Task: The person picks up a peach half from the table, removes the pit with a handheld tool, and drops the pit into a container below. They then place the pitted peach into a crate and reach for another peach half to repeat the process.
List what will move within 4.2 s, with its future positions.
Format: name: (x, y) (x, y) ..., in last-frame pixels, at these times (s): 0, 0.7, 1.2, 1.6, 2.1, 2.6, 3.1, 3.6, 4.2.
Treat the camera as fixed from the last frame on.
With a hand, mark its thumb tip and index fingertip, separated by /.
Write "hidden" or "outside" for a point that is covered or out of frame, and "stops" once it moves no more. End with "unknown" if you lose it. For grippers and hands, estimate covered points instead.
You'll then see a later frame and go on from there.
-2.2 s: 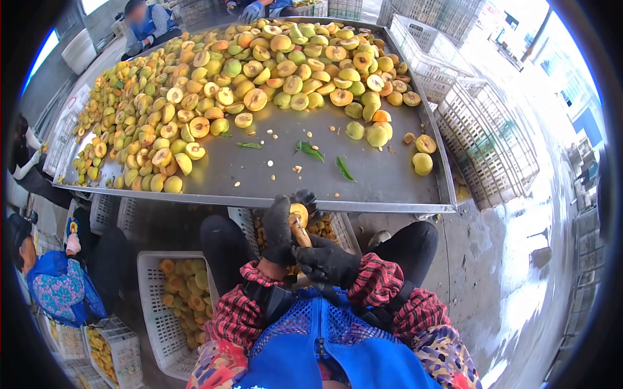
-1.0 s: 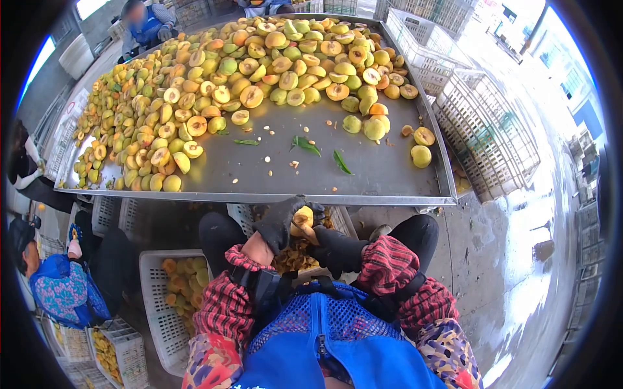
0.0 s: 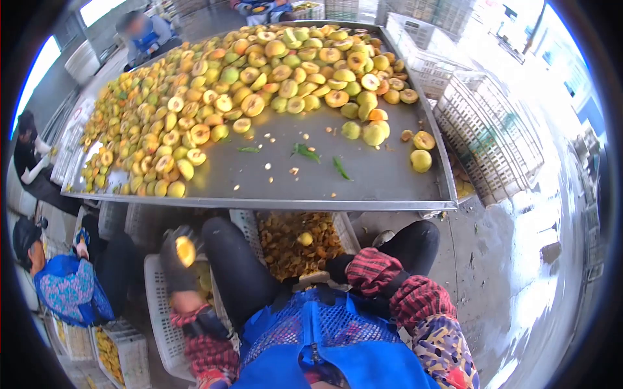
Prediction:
wooden-handled pitting tool: hidden hidden (332, 230) (331, 206) (317, 217) (317, 228) (313, 231) (305, 238) (302, 242)
yellow-green peach half: (351, 130) (329, 147) (311, 162) (302, 200) (303, 213) (306, 222) (304, 227) (300, 225) (299, 231)
left hand: (182, 241)/(181, 233) (362, 128)/(359, 117) (304, 140)/(329, 144) (305, 183)/(325, 181) (293, 195)/(319, 190) (317, 222)/(319, 209) (306, 221)/(305, 214) (299, 221)/(298, 206) (297, 232)/(299, 214)
right hand: (327, 269)/(327, 264) (325, 263)/(328, 257) (336, 247)/(331, 241) (332, 227)/(329, 217) (320, 238)/(325, 223) (318, 243)/(319, 236) (320, 256)/(318, 239) (309, 259)/(311, 251) (306, 263)/(310, 258)

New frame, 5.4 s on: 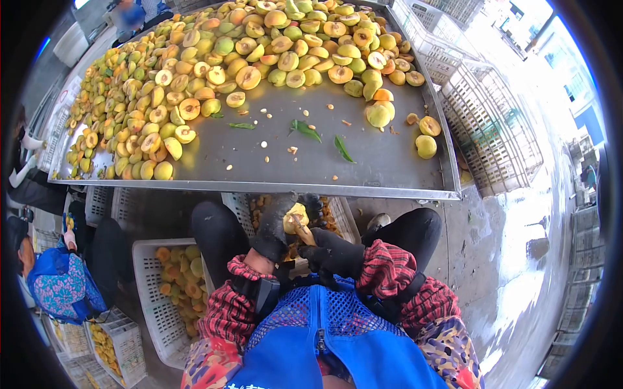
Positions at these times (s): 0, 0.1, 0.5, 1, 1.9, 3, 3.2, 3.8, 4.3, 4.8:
wooden-handled pitting tool: (303, 232) (302, 235) (300, 233) (301, 229) (331, 219) (327, 230) (342, 219) (385, 188) (363, 196) (346, 207)
yellow-green peach half: (295, 218) (296, 219) (297, 216) (302, 219) (235, 224) hidden hidden hidden hidden hidden
yellow peach half: (378, 116) (378, 116) (378, 116) (378, 116) (378, 116) (361, 126) (346, 148) (344, 194) (337, 220) (312, 204)
left hand: (297, 210)/(299, 205) (301, 216)/(299, 206) (296, 211)/(305, 205) (295, 207)/(306, 195) (231, 213)/(233, 206) (371, 116)/(379, 113) (354, 138)/(364, 131) (345, 201)/(351, 174) (344, 199)/(350, 181) (295, 176)/(332, 175)
right hand: (301, 252)/(302, 247) (300, 254)/(302, 250) (297, 251)/(299, 254) (300, 246)/(293, 250) (327, 238)/(332, 235) (328, 248)/(329, 238) (343, 237)/(339, 232) (375, 201)/(362, 199) (353, 210)/(348, 201) (337, 224)/(329, 216)

